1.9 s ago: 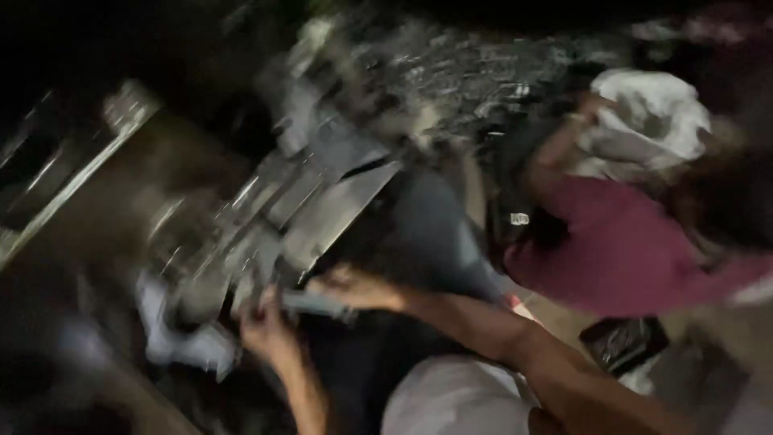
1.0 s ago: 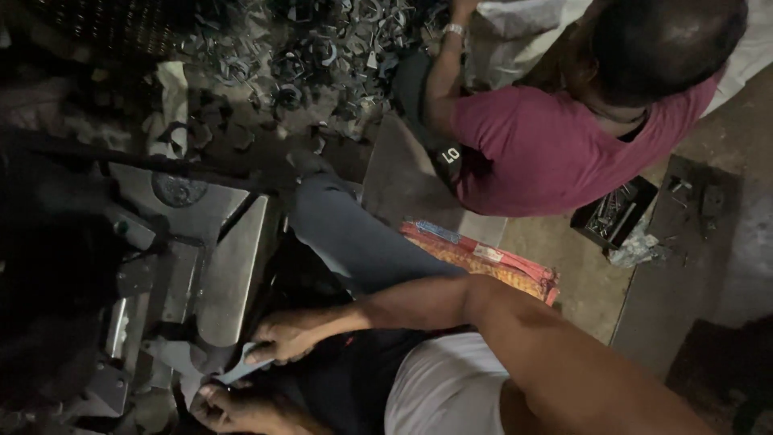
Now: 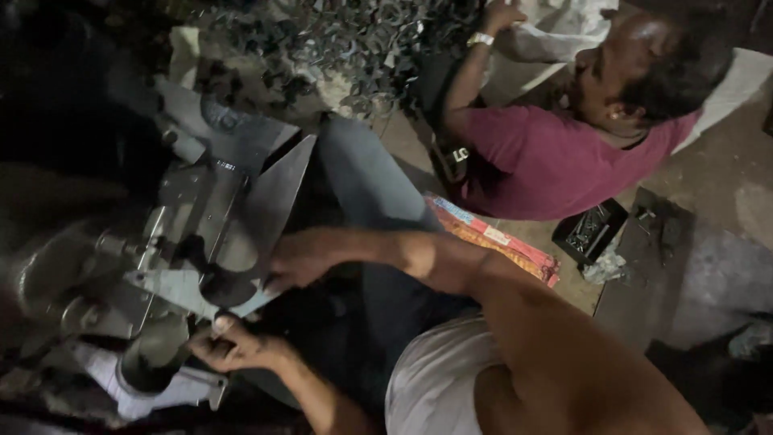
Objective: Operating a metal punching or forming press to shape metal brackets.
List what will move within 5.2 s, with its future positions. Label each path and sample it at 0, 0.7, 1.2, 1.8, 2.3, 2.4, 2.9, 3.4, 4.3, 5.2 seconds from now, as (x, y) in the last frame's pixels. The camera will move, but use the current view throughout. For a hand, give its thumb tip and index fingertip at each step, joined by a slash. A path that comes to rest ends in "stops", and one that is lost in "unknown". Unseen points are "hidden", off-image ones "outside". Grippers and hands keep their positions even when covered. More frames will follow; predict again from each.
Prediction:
flat metal bracket with semicircular cutout: (197, 301) (205, 319) (196, 309) (187, 317) (188, 308) (197, 310) (188, 254) (176, 247) (163, 243) (154, 270)
left hand: (218, 325)/(230, 328) (237, 360)/(222, 328) (264, 325)/(257, 322) (267, 320)/(263, 320) (247, 328)/(241, 331) (239, 328)/(232, 331) (194, 315)/(150, 314) (214, 294)/(215, 286) (220, 286)/(204, 285) (178, 320)/(157, 328)
right hand: (269, 296)/(262, 286) (281, 315)/(271, 303) (223, 290)/(247, 299) (217, 304)/(252, 307) (217, 297)/(237, 300) (214, 296)/(229, 298) (211, 258)/(220, 263) (234, 296)/(214, 291) (206, 266)/(174, 240) (219, 245)/(197, 240)

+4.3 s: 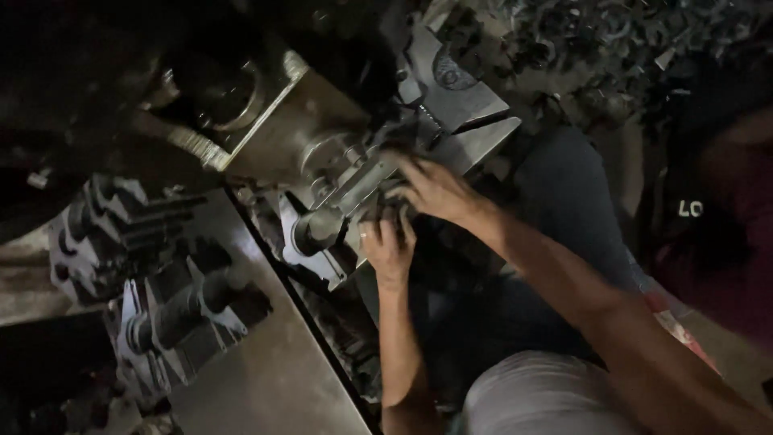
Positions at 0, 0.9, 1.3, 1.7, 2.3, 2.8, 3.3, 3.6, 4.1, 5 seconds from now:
flat metal bracket with semicircular cutout: (379, 157) (364, 174) (379, 181) (412, 163) hidden hidden hidden hidden hidden hidden
flat metal bracket with semicircular cutout: (294, 253) (294, 253) (294, 253) (292, 242) (366, 220) (348, 212) (346, 221) (379, 190) (367, 176) (379, 186)
left hand: (398, 211)/(389, 204) (360, 220)/(346, 217) (356, 222)/(356, 219) (313, 254)/(289, 255) (363, 221)/(365, 228) (364, 224)/(365, 228) (373, 235)/(353, 234) (370, 211)/(359, 199) (384, 216)/(383, 208) (402, 204)/(400, 182)
right hand: (397, 191)/(388, 158) (415, 179)/(403, 167) (415, 174)/(408, 164) (417, 172)/(421, 155) (437, 198)/(431, 198) (391, 206)/(396, 220) (399, 191)/(396, 201) (414, 178)/(413, 180) (407, 228)/(397, 227) (431, 188)/(431, 161)

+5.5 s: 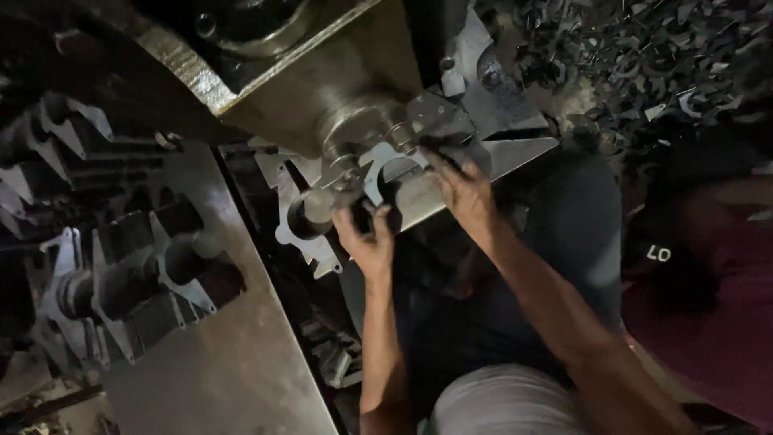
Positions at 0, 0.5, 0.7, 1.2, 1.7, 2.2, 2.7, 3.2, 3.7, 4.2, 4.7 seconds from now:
flat metal bracket with semicircular cutout: (382, 156) (405, 159) (401, 156) (422, 152) hidden hidden hidden hidden hidden hidden hidden
flat metal bracket with semicircular cutout: (286, 233) (286, 233) (286, 233) (278, 216) (291, 214) (356, 191) (352, 193) (395, 174) (402, 152) (403, 132) (391, 165)
left hand: (382, 201)/(356, 188) (375, 198)/(375, 199) (375, 195)/(377, 197) (316, 220)/(285, 218) (302, 215)/(296, 218) (359, 194)/(375, 206) (376, 205)/(375, 209) (386, 196)/(372, 178) (390, 196)/(390, 185) (397, 207)/(400, 199) (404, 207)/(403, 187)
right hand: (437, 173)/(428, 150) (446, 160)/(443, 147) (442, 158)/(437, 153) (419, 160)/(428, 143) (508, 127)/(522, 117) (402, 192)/(403, 205) (401, 183)/(402, 196) (434, 169)/(427, 167) (421, 207)/(408, 193) (418, 202)/(406, 187) (418, 178)/(422, 142)

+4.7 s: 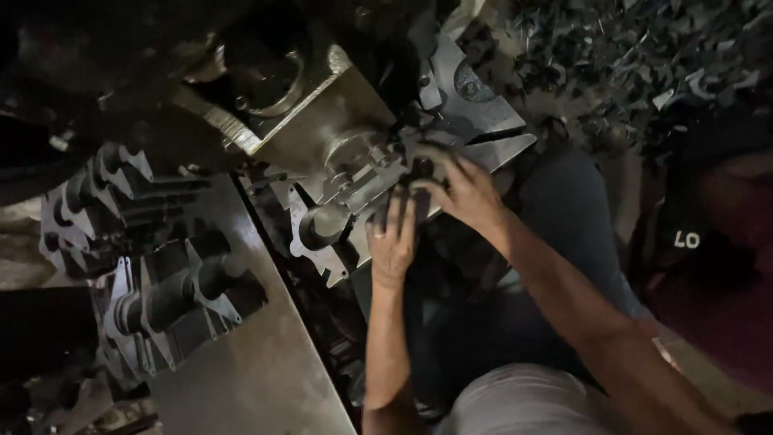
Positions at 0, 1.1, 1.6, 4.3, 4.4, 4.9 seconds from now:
flat metal bracket with semicircular cutout: (300, 247) (300, 247) (300, 247) (385, 178) (394, 146) (391, 148)
left hand: (408, 209)/(406, 191) (368, 207)/(366, 205) (369, 209)/(365, 205) (384, 207)/(372, 191) (387, 210)/(384, 199) (395, 218)/(395, 210)
right hand: (419, 181)/(420, 147) (435, 173)/(422, 160) (425, 171)/(424, 152) (401, 218)/(391, 205) (402, 215)/(391, 206) (414, 207)/(403, 192)

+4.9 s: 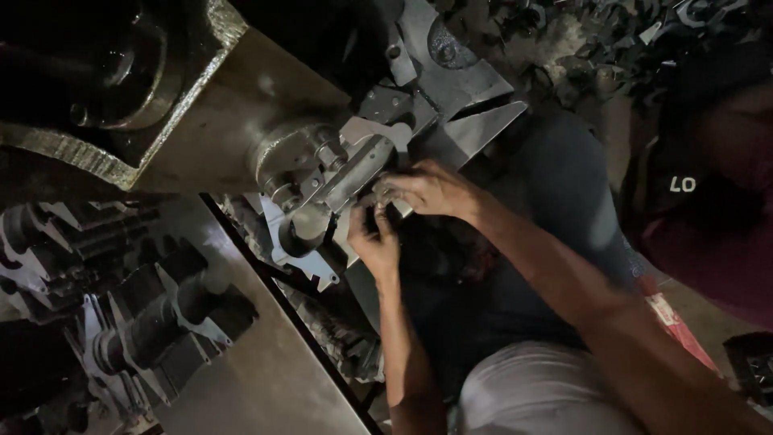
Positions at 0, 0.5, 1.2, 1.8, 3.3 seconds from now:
flat metal bracket with semicircular cutout: (360, 130) (361, 158) (349, 155) (367, 168) hidden
left hand: (377, 206)/(376, 197) (382, 202)/(372, 189) (350, 212)/(314, 206) (350, 213)/(340, 206) (296, 235)/(290, 240)
right hand: (396, 190)/(381, 176) (378, 187)/(377, 138) (409, 174)/(388, 155) (399, 166)/(388, 154) (471, 141)/(467, 129)

